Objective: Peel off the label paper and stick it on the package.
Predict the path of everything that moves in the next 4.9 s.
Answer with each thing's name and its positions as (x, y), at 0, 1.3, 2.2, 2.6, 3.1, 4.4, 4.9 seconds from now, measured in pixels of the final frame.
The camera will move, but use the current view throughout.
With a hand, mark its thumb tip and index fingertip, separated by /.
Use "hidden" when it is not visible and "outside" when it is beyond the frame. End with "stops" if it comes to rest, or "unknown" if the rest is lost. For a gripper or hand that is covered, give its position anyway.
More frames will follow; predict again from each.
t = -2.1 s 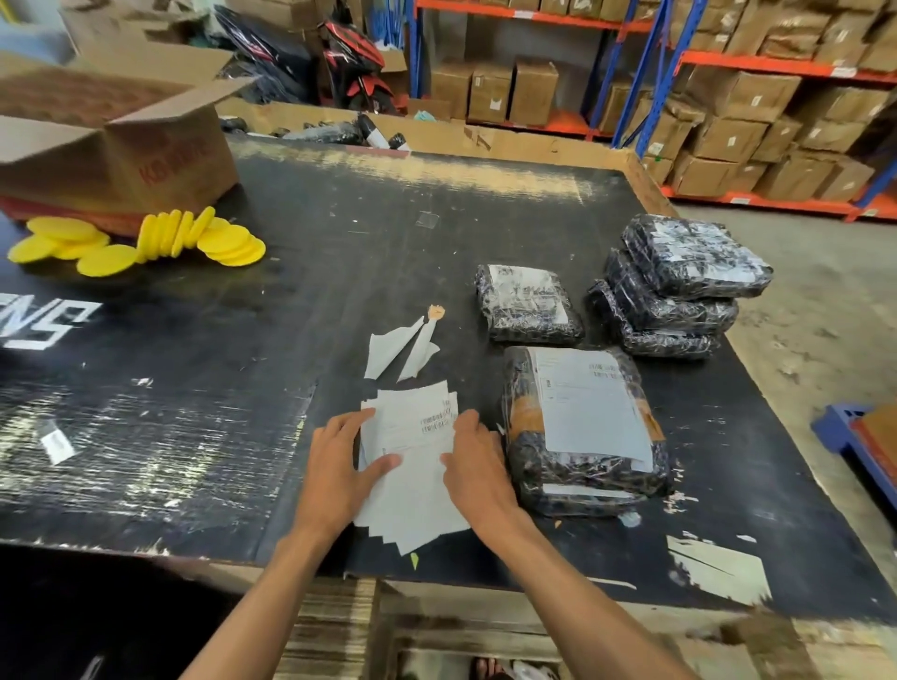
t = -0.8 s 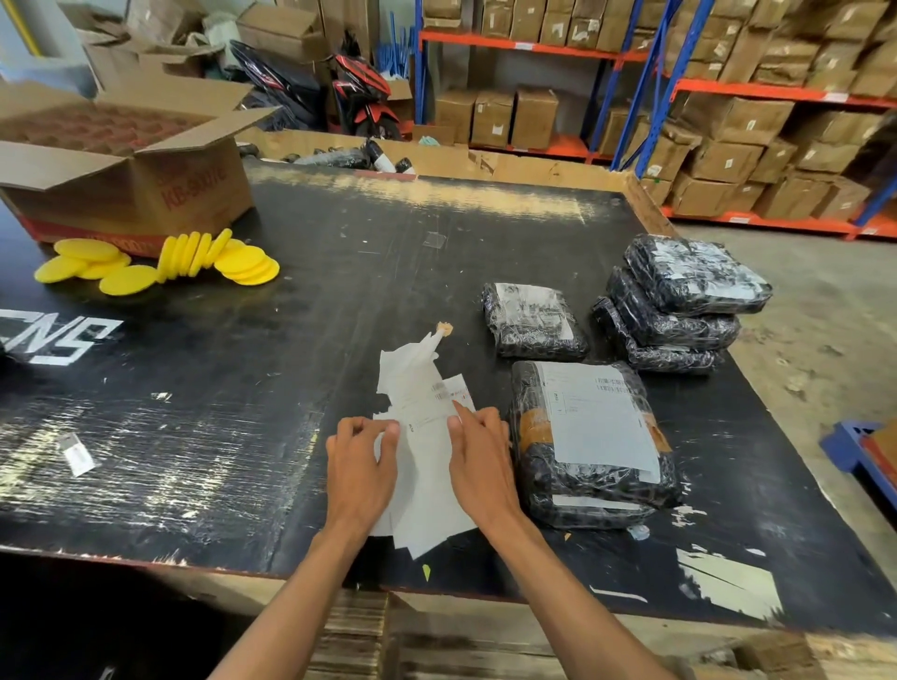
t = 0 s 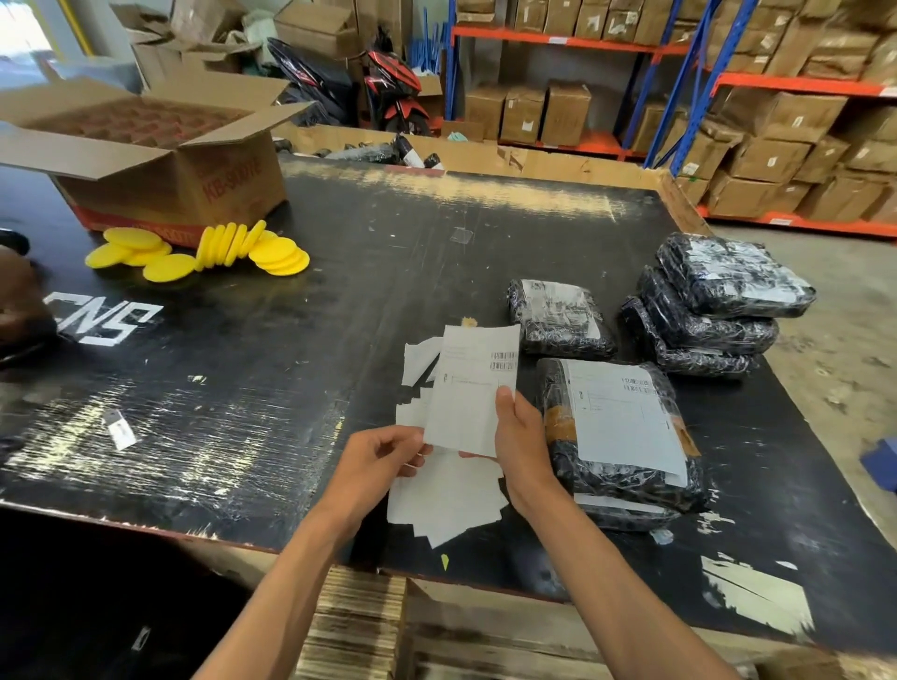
white shipping label: (471, 388) (494, 355) (479, 379) (501, 341) (598, 295) (572, 260) (569, 269)
white label backing paper: hidden hidden hidden (440, 347) (406, 341) hidden hidden
left hand: (417, 436)/(432, 439) (451, 385)/(460, 388) (458, 380)/(461, 393) (421, 347)/(416, 349) (386, 329)/(385, 337) (538, 262)/(543, 267) (538, 260)/(551, 264)
right hand: (502, 386)/(475, 380) (496, 358)/(492, 343) (495, 369)/(485, 376) (569, 332)/(555, 331) (647, 288)/(636, 284) (555, 303)/(552, 285) (599, 279)/(597, 282)

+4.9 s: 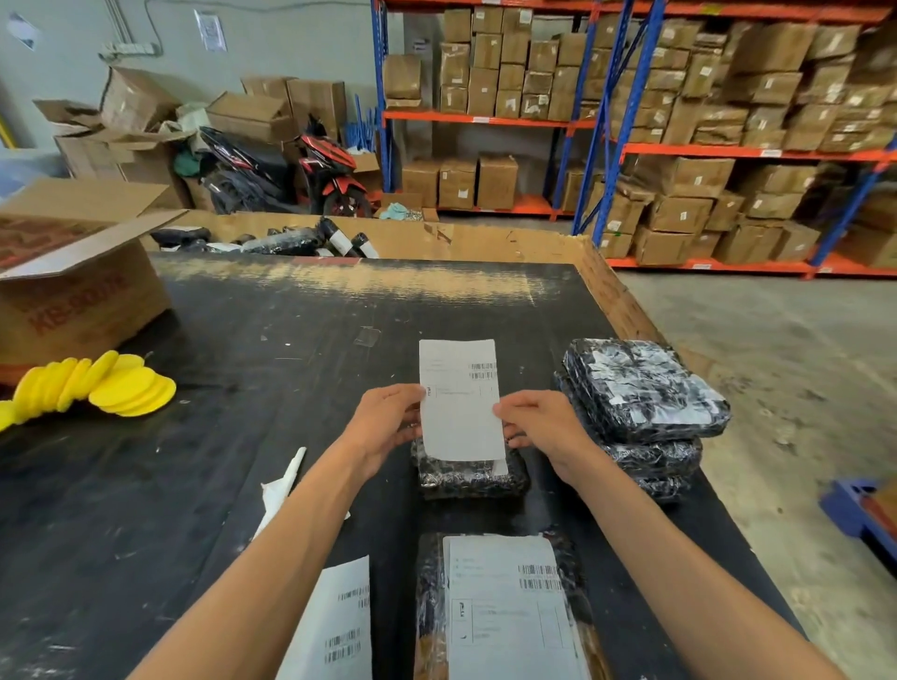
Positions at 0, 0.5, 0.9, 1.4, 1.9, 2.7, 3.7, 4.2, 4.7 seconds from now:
white shipping label: (460, 400) (463, 428) (465, 430) (464, 431) (462, 442) stops
left hand: (421, 393)/(438, 395) (434, 453)/(433, 426) (437, 450)/(432, 426) (437, 442)/(413, 393) (437, 415)/(435, 392) (437, 408)/(450, 387) (431, 406)/(431, 387) (446, 444)/(434, 392) (436, 489)/(425, 402)
right hand: (495, 410)/(494, 411) (496, 434)/(495, 434) (498, 437)/(495, 438) (484, 443)/(499, 405) (483, 412)/(463, 384) (494, 413)/(478, 394) (492, 420)/(485, 401) (485, 457)/(488, 396) (472, 479)/(478, 405)

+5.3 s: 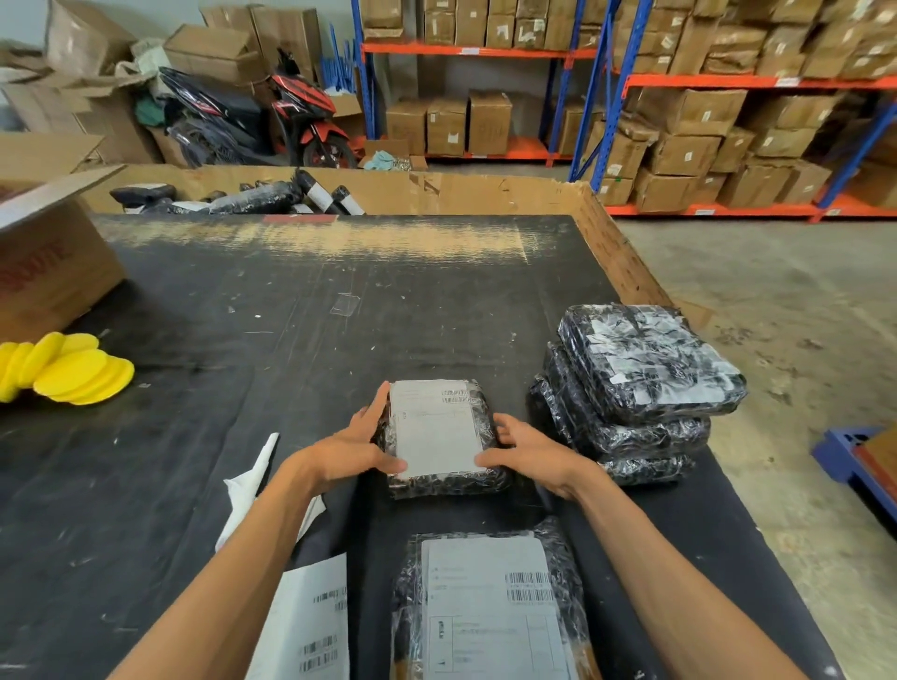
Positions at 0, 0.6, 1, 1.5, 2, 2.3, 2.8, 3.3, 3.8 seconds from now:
white shipping label: (435, 426) (443, 411) (486, 584) (490, 611) (505, 603) stops
small black wrapped package: (443, 439) (451, 443) (492, 619) (498, 621) (526, 588) stops
left hand: (406, 474)/(390, 382) (395, 473)/(356, 383) outside/(397, 564) outside/(387, 578) outside/(271, 624) outside outside outside/(225, 669) outside/(227, 666)
right hand: (475, 464)/(487, 420) (493, 465)/(486, 419) outside/(571, 569) outside/(571, 585) outside outside outside (322, 675)/(305, 650) outside

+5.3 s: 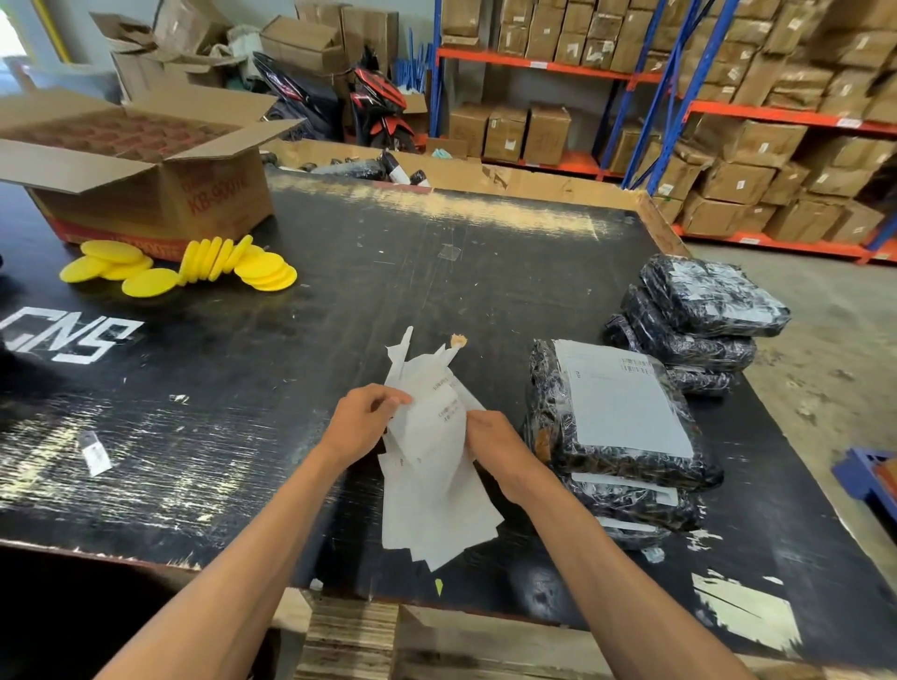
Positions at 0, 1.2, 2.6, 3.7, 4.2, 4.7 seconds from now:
white shipping label: (428, 421) (428, 434) (444, 362) (414, 425) (418, 434) (431, 351)
left hand: (392, 398)/(411, 403) (373, 395)/(381, 384) (393, 413)/(401, 413) (389, 385)/(409, 392) (409, 391)/(418, 402) (385, 370)/(385, 375)
right hand: (456, 427)/(444, 439) (442, 396)/(434, 412) (480, 335)/(471, 361) (412, 382)/(400, 383) (419, 392)/(416, 397) (487, 351)/(470, 356)

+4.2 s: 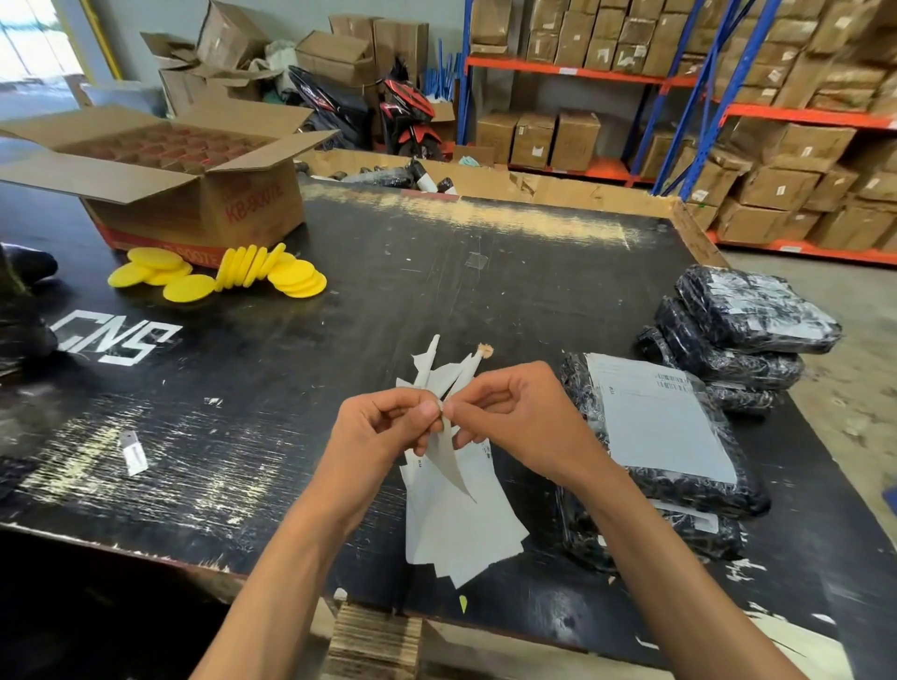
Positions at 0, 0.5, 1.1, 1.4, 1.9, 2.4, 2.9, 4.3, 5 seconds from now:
white shipping label: (447, 449) (461, 363) (563, 337) (622, 319) (636, 304) (705, 299) (803, 272) (776, 288) (769, 295)
white label backing paper: hidden (416, 380) (435, 362) (439, 382) stops
left hand: (439, 404)/(447, 415) (414, 381)/(414, 386) (392, 348)/(404, 341) (424, 364)/(408, 355) (462, 353)/(460, 353) (683, 240)/(671, 264) (764, 257)/(757, 268) (744, 301)/(745, 281) (749, 296)/(721, 252)
right hand: (448, 405)/(445, 410) (518, 365)/(500, 369) (644, 320)/(639, 330) (695, 309)/(692, 320) (695, 273)/(684, 282) (738, 274)/(733, 279) (800, 312)/(796, 314) (796, 299)/(799, 306) (800, 283)/(813, 268)

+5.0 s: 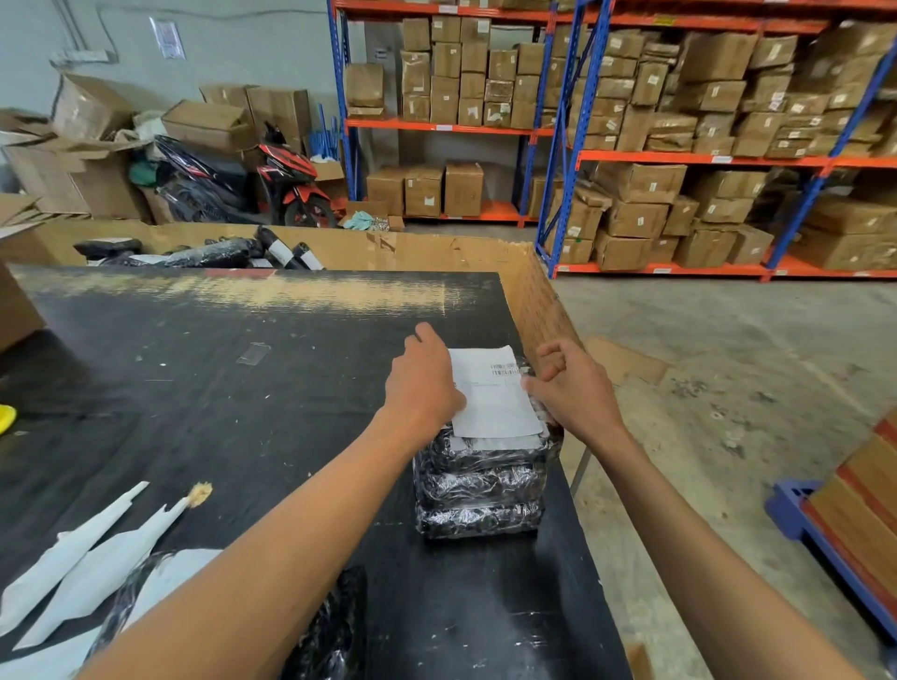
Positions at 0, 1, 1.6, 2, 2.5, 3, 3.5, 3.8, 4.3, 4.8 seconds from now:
white shipping label: (492, 393) (494, 400) (492, 400) (490, 400) (491, 402) (491, 399) (486, 398) (497, 382) (532, 549) outside
black wrapped package with label residue: (486, 421) (486, 421) (486, 421) (486, 421) (486, 421) (489, 414) (484, 410) (495, 396) (524, 574) outside
left hand: (466, 398)/(433, 347) (492, 380)/(475, 349) (469, 364)/(473, 353) (479, 406)/(458, 352) (466, 431)/(454, 352) (469, 387)/(453, 348) (459, 395)/(430, 400) (446, 388)/(437, 382) (467, 583)/(429, 513) outside/(410, 678)
right hand: (524, 374)/(537, 353) (528, 365)/(508, 356) (517, 371)/(501, 354) (502, 395)/(507, 354) (537, 444)/(507, 369) (506, 402)/(516, 371) (503, 399)/(524, 400) (526, 398)/(552, 383) (568, 561)/(586, 544) outside

